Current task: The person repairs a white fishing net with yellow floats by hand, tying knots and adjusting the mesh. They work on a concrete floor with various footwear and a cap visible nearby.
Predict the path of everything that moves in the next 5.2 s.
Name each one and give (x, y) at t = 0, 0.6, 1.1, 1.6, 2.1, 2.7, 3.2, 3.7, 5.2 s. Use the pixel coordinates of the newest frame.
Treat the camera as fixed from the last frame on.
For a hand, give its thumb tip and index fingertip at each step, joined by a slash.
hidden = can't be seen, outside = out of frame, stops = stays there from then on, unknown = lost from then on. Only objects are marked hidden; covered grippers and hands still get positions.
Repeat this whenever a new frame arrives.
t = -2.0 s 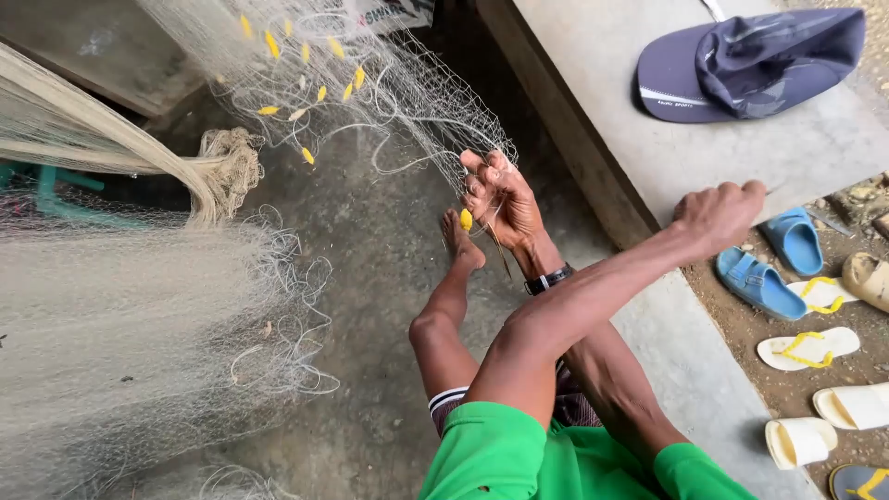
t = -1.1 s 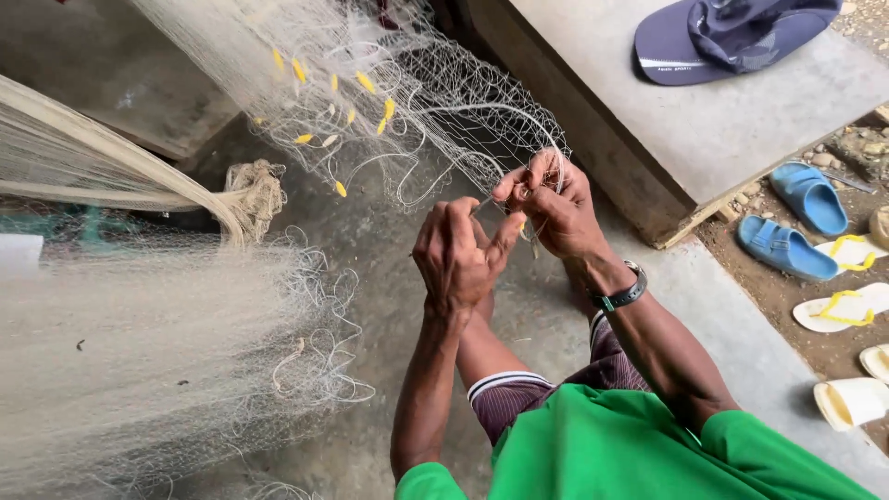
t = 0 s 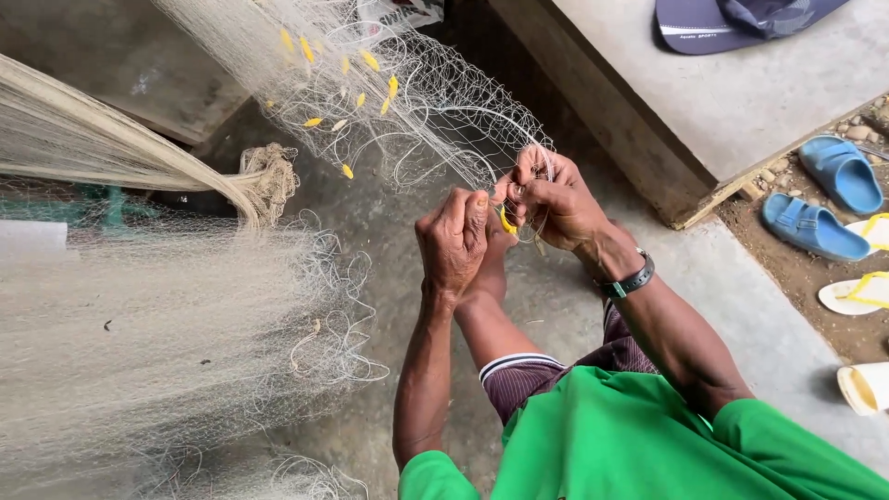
white fishing net with yellow floats: (396, 86) (381, 74) (291, 141) (315, 118) (356, 77) (362, 19) outside outside (263, 186)
thin metal blade: (513, 219) (542, 252) (572, 286) hidden hidden hidden outside hidden hidden
wooden netting needle: (538, 243) (507, 207) (399, 336) (391, 340) hidden hidden hidden (804, 53) hidden
left hand: (477, 197)/(480, 210) (583, 310)/(582, 314) (516, 226)/(540, 232) (514, 229)/(495, 214) (501, 195)/(523, 211) (546, 206)/(549, 218) outside/(879, 52) (793, 61)/(783, 91) outside
right hand: (515, 191)/(523, 184) (527, 189)/(532, 191) (488, 228)/(487, 222) (529, 218)/(523, 218) (557, 191)/(550, 192) (565, 137)/(565, 138) (621, 42)/(620, 29) (620, 86)/(621, 66) (343, 104)/(338, 118)

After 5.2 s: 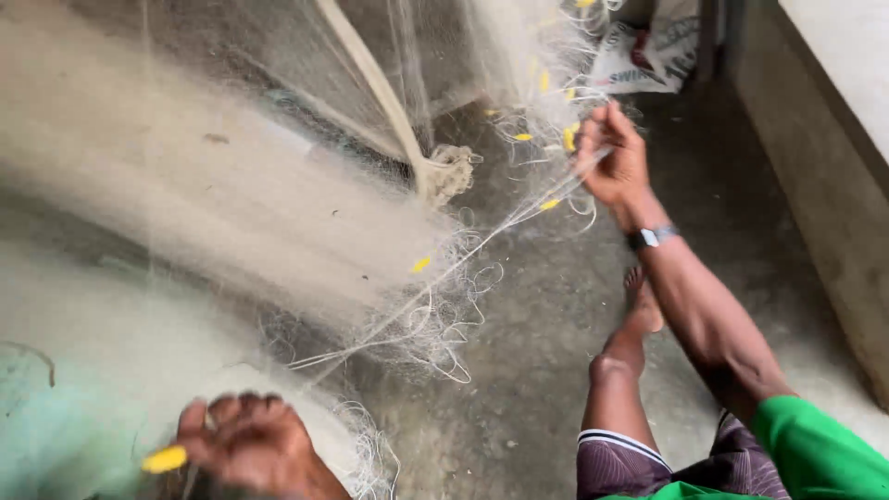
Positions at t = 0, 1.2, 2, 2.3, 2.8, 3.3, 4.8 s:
white fishing net with yellow floats: (535, 139) (564, 177) (606, 174) (619, 194) (650, 226) (621, 214) (612, 200)
left hand: (188, 432)/(203, 412) (338, 385)/(347, 368) (460, 348)/(469, 333) (459, 351)/(468, 338) (446, 347)/(454, 334) (475, 342)/(482, 334) (523, 315)/(540, 295)
right hand: (610, 106)/(599, 116) (692, 231)/(682, 231) outside/(877, 181) (888, 175)/(854, 193) (883, 192)/(848, 209) outside (764, 245)/(737, 253)

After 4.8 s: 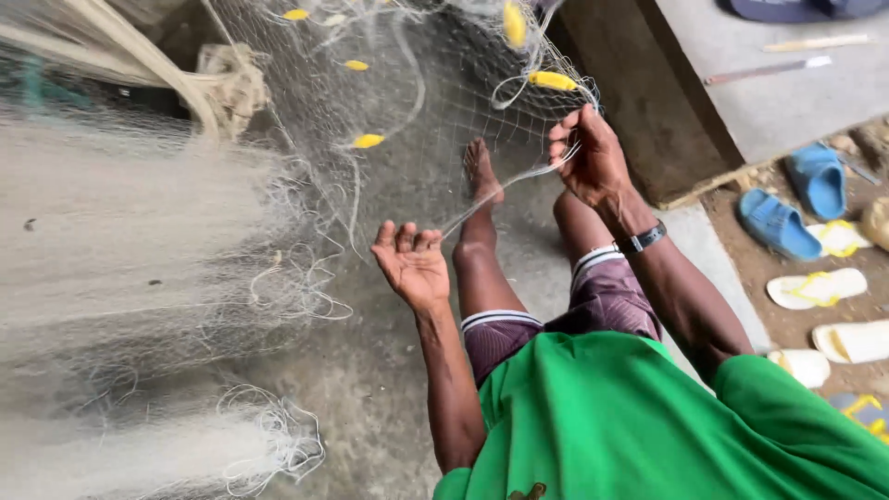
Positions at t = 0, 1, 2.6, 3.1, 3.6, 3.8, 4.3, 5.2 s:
white fishing net with yellow floats: (431, 90) (354, 89) (325, 36) (335, 117) (459, 77) (480, 91) (444, 99) (486, 30)
left hand: (377, 254)/(388, 225) (345, 372)/(371, 381) outside (326, 302)/(384, 319) (373, 250)/(357, 215) (313, 240)/(321, 237) (319, 259)/(327, 237) (518, 140)/(614, 83)
right hand: (585, 109)/(564, 123) (441, 134)/(383, 169) outside (457, 142)/(394, 179) (721, 112)/(671, 110) (850, 85)/(787, 103) (805, 58)/(749, 85) (849, 185)/(788, 199)

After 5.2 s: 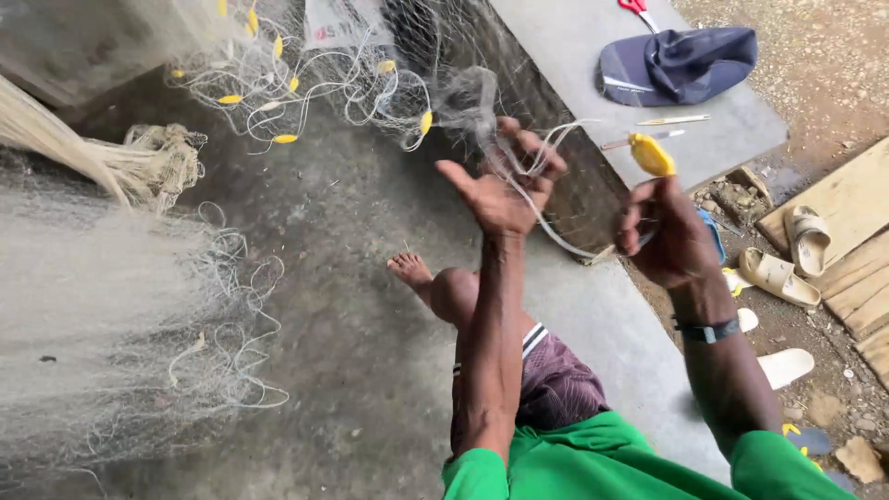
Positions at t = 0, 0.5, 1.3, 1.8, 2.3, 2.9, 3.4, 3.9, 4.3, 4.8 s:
white fishing net with yellow floats: (403, 76) (435, 102) (396, 169) (425, 167) (425, 164) (358, 190) (411, 181) (439, 145) (433, 154) (431, 161)
left hand: (437, 168)/(506, 120) (391, 245)/(410, 241) (425, 274)/(428, 255) (429, 279)/(429, 269) (394, 284)/(404, 280) (400, 292)/(404, 280) (430, 279)/(432, 269) (500, 259)/(498, 237) (521, 261)/(516, 253) (506, 262)/(511, 269)
right hand: (675, 182)/(639, 195) (653, 116)/(622, 123) (539, 120)/(528, 129) (587, 114)/(572, 125) (576, 128)/(568, 139) (463, 271)/(434, 272) (524, 246)/(516, 250) (537, 253)/(548, 239) (534, 257)/(543, 243) (535, 253)/(536, 243)

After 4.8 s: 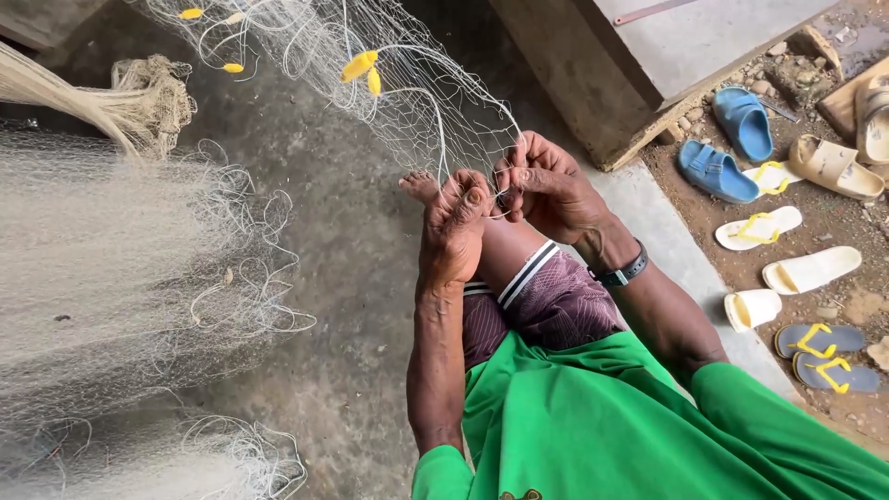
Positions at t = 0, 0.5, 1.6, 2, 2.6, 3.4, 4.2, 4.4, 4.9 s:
white fishing net with yellow floats: (375, 69) (374, 72) (357, 65) (368, 57) (379, 71) (369, 31) (368, 43) stops
left hand: (476, 187)/(485, 195) (494, 197)/(492, 193) (476, 192)/(480, 198) (471, 189)/(470, 198) (469, 188)/(465, 190) (481, 174)/(482, 174) (473, 188)/(467, 191) (472, 188)/(465, 191) (462, 186)/(464, 180)
right hand: (512, 174)/(515, 160) (504, 181)/(516, 169) (493, 191)/(523, 171) (495, 184)/(524, 163) (506, 180)/(523, 172) (506, 173)/(523, 159) (500, 176)/(514, 161) (498, 181)/(513, 165) (511, 173)/(520, 162)

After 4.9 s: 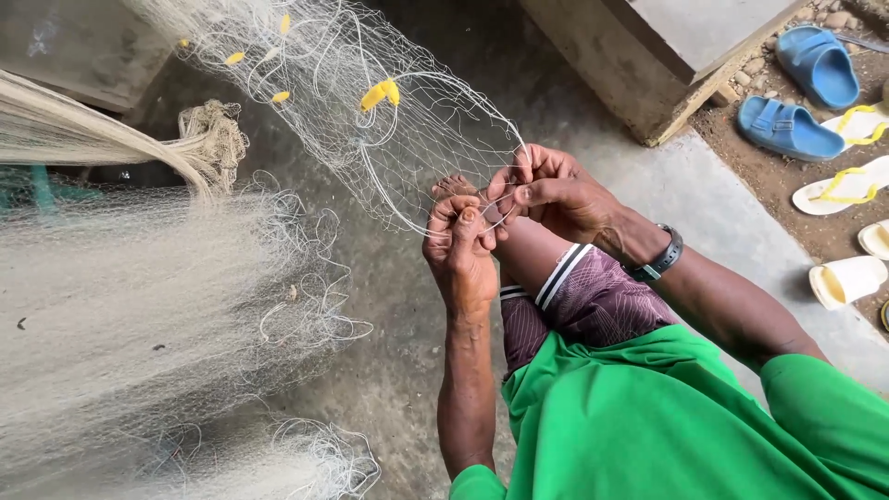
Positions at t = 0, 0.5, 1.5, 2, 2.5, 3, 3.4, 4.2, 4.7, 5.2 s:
white fishing net with yellow floats: (368, 94) (338, 64) (356, 82) (347, 5) outside outside outside (331, 48) (360, 45) (336, 16)
thin metal blade: outside outside outside outside outside (732, 30) (654, 81) (487, 189) (510, 187) hidden
left hand: (471, 211)/(474, 203) (459, 228)/(466, 217) (379, 232)/(388, 231) (429, 140)/(458, 118) (585, 64)/(560, 79) (583, 4)/outside (563, 111)/(579, 114) (516, 212)/(480, 189) (507, 190)/(493, 214) (394, 245)/(413, 229)
right hand: (516, 194)/(526, 181) (520, 143)/(513, 153) (540, 144)/(534, 144) (527, 120)/(519, 126) (607, 81)/(607, 78) (563, 58)/(583, 51) (579, 69)/(603, 63) (525, 199)/(557, 185) (527, 200)/(550, 183) (538, 155)/(558, 141)

